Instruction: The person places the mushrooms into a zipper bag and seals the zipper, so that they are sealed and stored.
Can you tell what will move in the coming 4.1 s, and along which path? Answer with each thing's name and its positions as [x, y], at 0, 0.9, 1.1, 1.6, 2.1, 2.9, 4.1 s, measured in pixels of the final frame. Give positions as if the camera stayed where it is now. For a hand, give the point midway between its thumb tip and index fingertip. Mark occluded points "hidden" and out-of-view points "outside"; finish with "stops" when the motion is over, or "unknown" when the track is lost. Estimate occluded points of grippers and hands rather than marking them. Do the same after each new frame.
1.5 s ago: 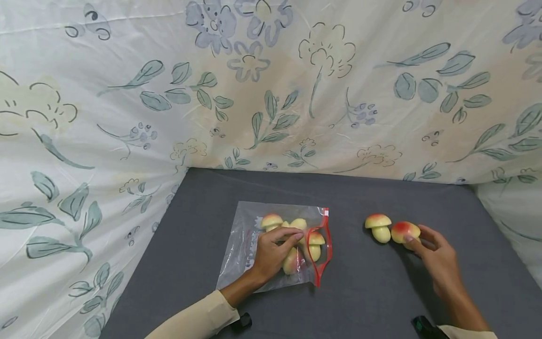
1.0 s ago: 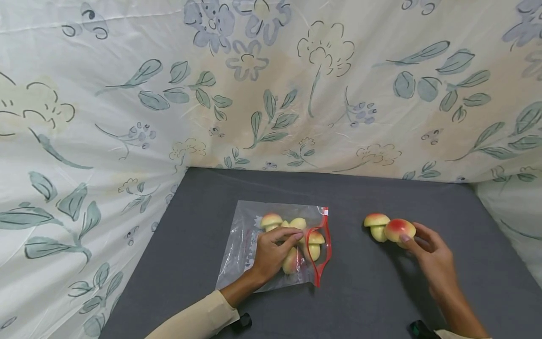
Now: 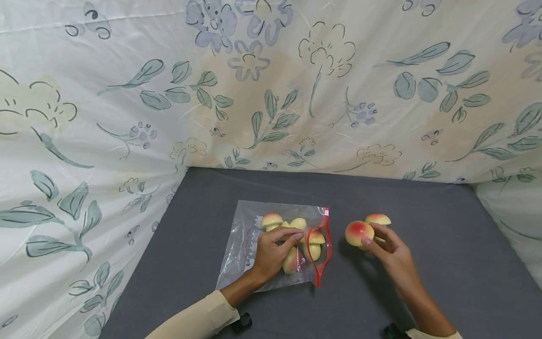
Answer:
yellow toy mushroom with red cap: [360, 234] [335, 240] [328, 241] [321, 241] [317, 243] [310, 241] [305, 247]
right hand: [369, 231] [342, 237] [336, 238] [328, 240] [323, 239] [318, 239] [325, 242]

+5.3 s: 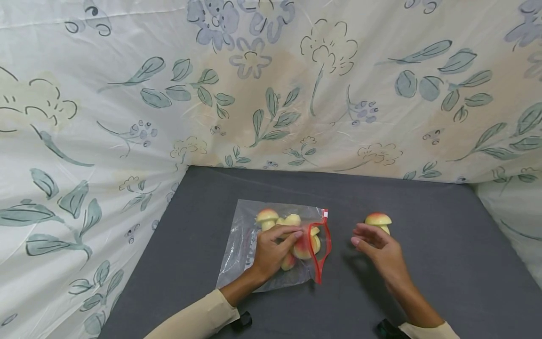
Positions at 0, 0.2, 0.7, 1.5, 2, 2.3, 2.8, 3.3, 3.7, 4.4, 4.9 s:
yellow toy mushroom with red cap: [379, 223] [379, 223] [379, 223] [379, 223] [379, 223] [379, 223] [379, 223] [377, 227] [375, 227] [374, 231] [368, 233]
right hand: [357, 233] [361, 233] [371, 232] [388, 223] [390, 221] [391, 221] [390, 222] [387, 226] [385, 226] [385, 229] [379, 232]

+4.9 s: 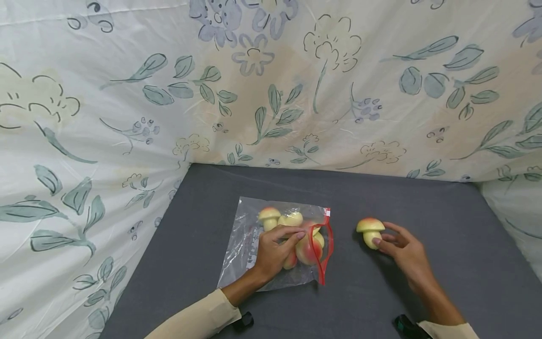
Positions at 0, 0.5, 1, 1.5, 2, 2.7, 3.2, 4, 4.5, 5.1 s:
yellow toy mushroom with red cap: [371, 232] [363, 234] [353, 237] [343, 239] [332, 241] [323, 240] [319, 240] [313, 238] [310, 237] [306, 242]
right hand: [381, 230] [373, 233] [363, 234] [353, 238] [342, 240] [331, 240] [325, 240] [321, 237] [320, 238] [316, 243]

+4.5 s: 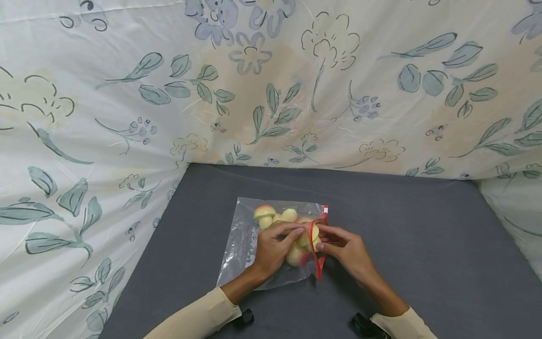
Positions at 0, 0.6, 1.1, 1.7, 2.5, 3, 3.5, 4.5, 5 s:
clear zipper bag with red seal: [274, 242] [274, 242] [274, 241] [273, 241] [269, 226] [266, 227] [274, 239] [281, 244] [284, 248]
yellow toy mushroom with red cap: [297, 254] [297, 254] [297, 254] [286, 255] hidden hidden hidden hidden hidden
left hand: [305, 231] [305, 230] [305, 230] [298, 223] [263, 191] [260, 191] [292, 215] [323, 233] [330, 241]
right hand: [319, 237] [316, 242] [321, 243] [346, 238] [362, 236] [366, 236] [366, 237] [356, 230] [352, 224]

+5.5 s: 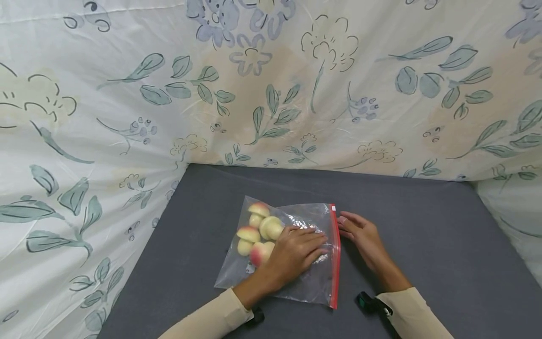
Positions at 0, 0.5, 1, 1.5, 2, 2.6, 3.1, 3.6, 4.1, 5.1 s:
left hand: [330, 246] [329, 248] [331, 248] [335, 227] [339, 204] [335, 209] [333, 204] stops
right hand: [344, 216] [337, 209] [335, 210] [335, 212] [334, 212] [334, 209] [333, 207] [333, 209] [333, 213] [334, 222]

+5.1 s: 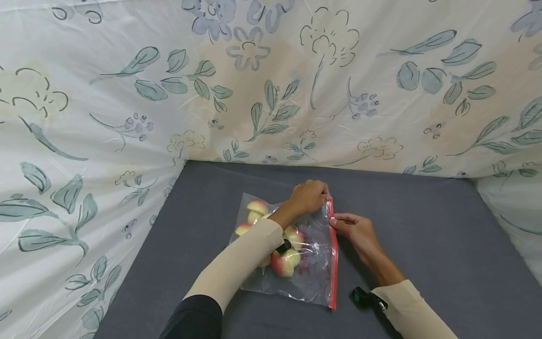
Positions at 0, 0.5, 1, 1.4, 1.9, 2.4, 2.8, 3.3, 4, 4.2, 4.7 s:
left hand: [332, 199] [331, 198] [330, 197] [330, 197] [329, 196] [326, 194] [325, 192] [324, 190] [322, 187] stops
right hand: [333, 220] [333, 224] [334, 228] [334, 231] [334, 237] [333, 243] [333, 249] [333, 255] [334, 267] [334, 269] [335, 277]

